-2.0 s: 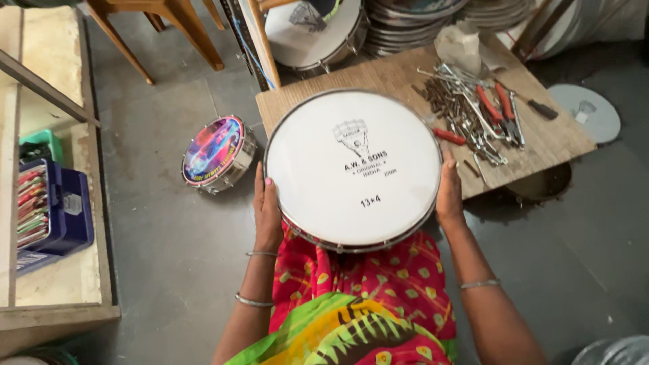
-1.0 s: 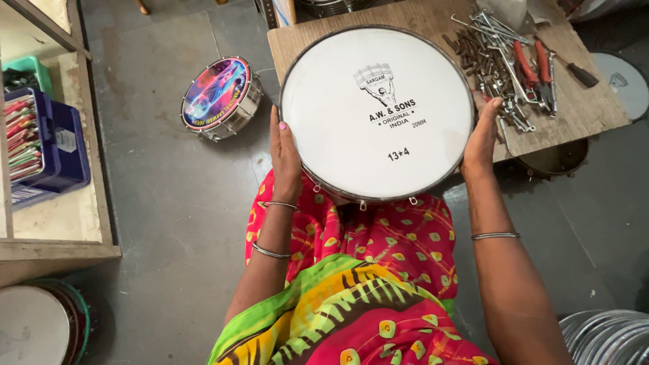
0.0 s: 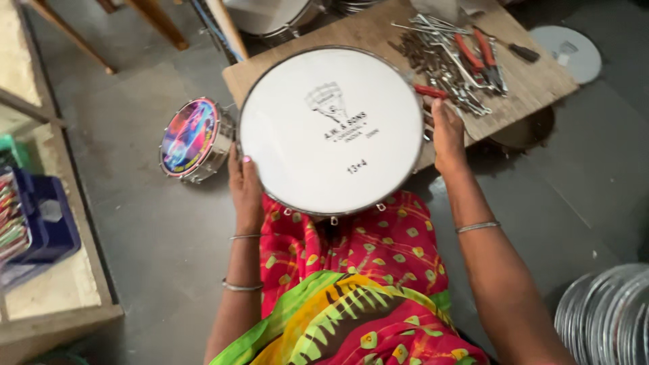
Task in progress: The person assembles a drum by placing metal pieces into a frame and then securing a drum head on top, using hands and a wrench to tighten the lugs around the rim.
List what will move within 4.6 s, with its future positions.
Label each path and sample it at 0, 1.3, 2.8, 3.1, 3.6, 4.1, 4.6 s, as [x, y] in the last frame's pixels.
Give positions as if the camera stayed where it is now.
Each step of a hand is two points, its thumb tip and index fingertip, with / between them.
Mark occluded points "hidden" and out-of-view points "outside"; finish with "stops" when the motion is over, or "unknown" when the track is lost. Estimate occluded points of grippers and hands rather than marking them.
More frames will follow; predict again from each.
white drum with printed head: [332, 132] [323, 118] stops
silver tension bolt: hidden [440, 150] [316, 208] [315, 208] [317, 205] [325, 200] [339, 201]
left hand: [247, 160]/[234, 145] [303, 186]/[319, 179] [297, 197]/[342, 199] [297, 198]/[343, 200] [297, 198]/[340, 202] [303, 199]/[340, 205] [301, 201]/[332, 204]
right hand: [438, 102]/[428, 101] [436, 152]/[438, 146] [335, 198]/[341, 193] [334, 197]/[339, 190] [336, 202]/[336, 198] [343, 200]/[340, 192] [421, 167]/[422, 163]

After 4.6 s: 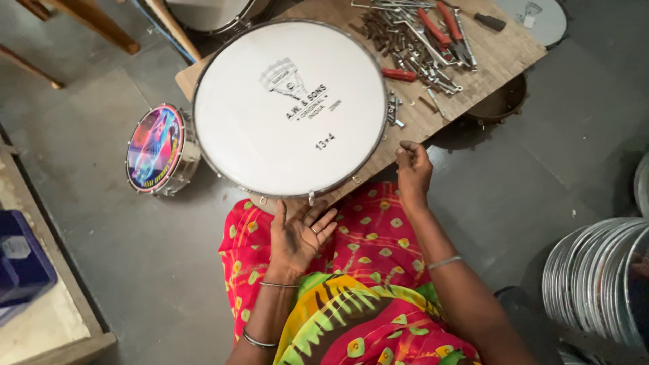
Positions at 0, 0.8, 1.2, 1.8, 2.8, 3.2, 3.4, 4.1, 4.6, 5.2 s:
left hand: [280, 201]/[315, 198] [278, 213]/[313, 208] [303, 225]/[303, 225] [322, 194]/[316, 186] [320, 196]/[315, 187] [320, 198]/[314, 188] stops
right hand: [398, 149]/[399, 143] [389, 119]/[389, 117] [413, 127]/[413, 122] [333, 201]/[329, 201] [327, 201]/[320, 205] [329, 202]/[319, 204] [329, 203]/[320, 204] [329, 203]/[321, 206] [333, 205]/[331, 203] [329, 205]/[321, 206]

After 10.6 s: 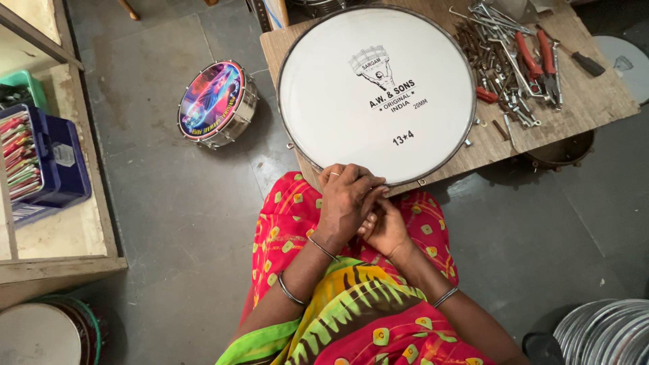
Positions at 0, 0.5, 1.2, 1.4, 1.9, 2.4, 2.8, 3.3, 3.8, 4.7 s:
left hand: [384, 191]/[381, 181] [383, 193]/[381, 182] [383, 192]/[381, 182] [383, 192]/[381, 181] [383, 191]/[381, 181] [382, 191]/[380, 181] [382, 191]/[381, 181] [384, 191]/[380, 181] [384, 190]/[384, 180] [401, 169]/[415, 143]
right hand: [379, 195]/[373, 203] [378, 199]/[375, 207] [379, 198]/[373, 207] [378, 193]/[373, 205] [378, 199]/[372, 205] [377, 195]/[373, 201] [377, 195]/[373, 199] [377, 194]/[372, 198] [380, 195]/[375, 200] [461, 154]/[457, 153]

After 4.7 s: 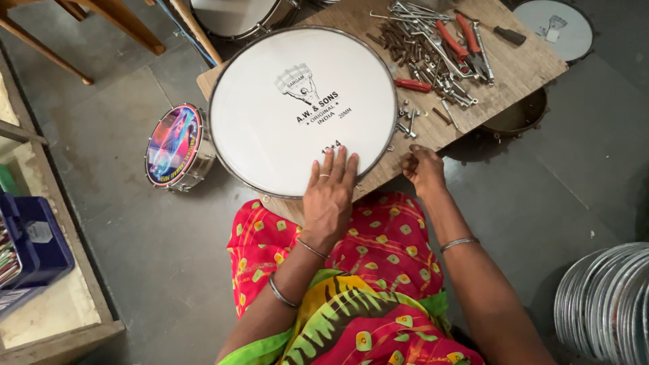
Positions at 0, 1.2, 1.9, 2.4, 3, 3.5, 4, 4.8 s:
white drum with printed head: [303, 113] [281, 103] [276, 114] [279, 112] [288, 99] stops
silver tension bolt: hidden [346, 180] [331, 187] [326, 180] hidden hidden hidden hidden
left hand: [345, 181]/[351, 153] [312, 185]/[314, 161] [286, 204]/[281, 186] [302, 202]/[298, 184] [326, 175]/[332, 166] [332, 176]/[332, 165] stops
right hand: [416, 149]/[412, 149] [358, 181]/[355, 172] [342, 194]/[339, 187] [335, 176]/[326, 168] [434, 146]/[435, 141] [408, 124]/[408, 120] [401, 130]/[404, 125] [347, 190]/[344, 186]

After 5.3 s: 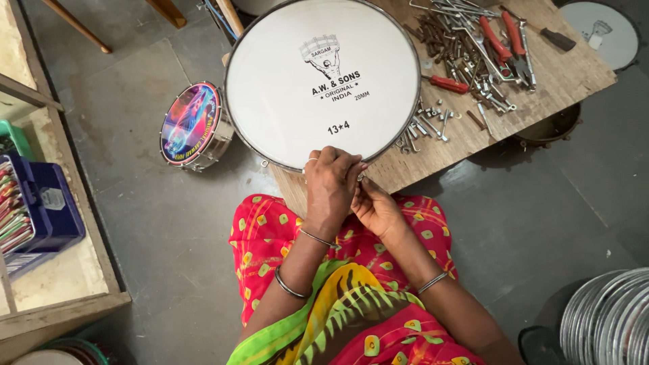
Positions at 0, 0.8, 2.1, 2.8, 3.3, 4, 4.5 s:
right hand: [366, 180]/[363, 179] [366, 172]/[355, 174] [370, 176]/[363, 184] [374, 173]/[387, 175] [364, 183]/[379, 179] [372, 171]/[386, 173] [370, 176]/[384, 175]

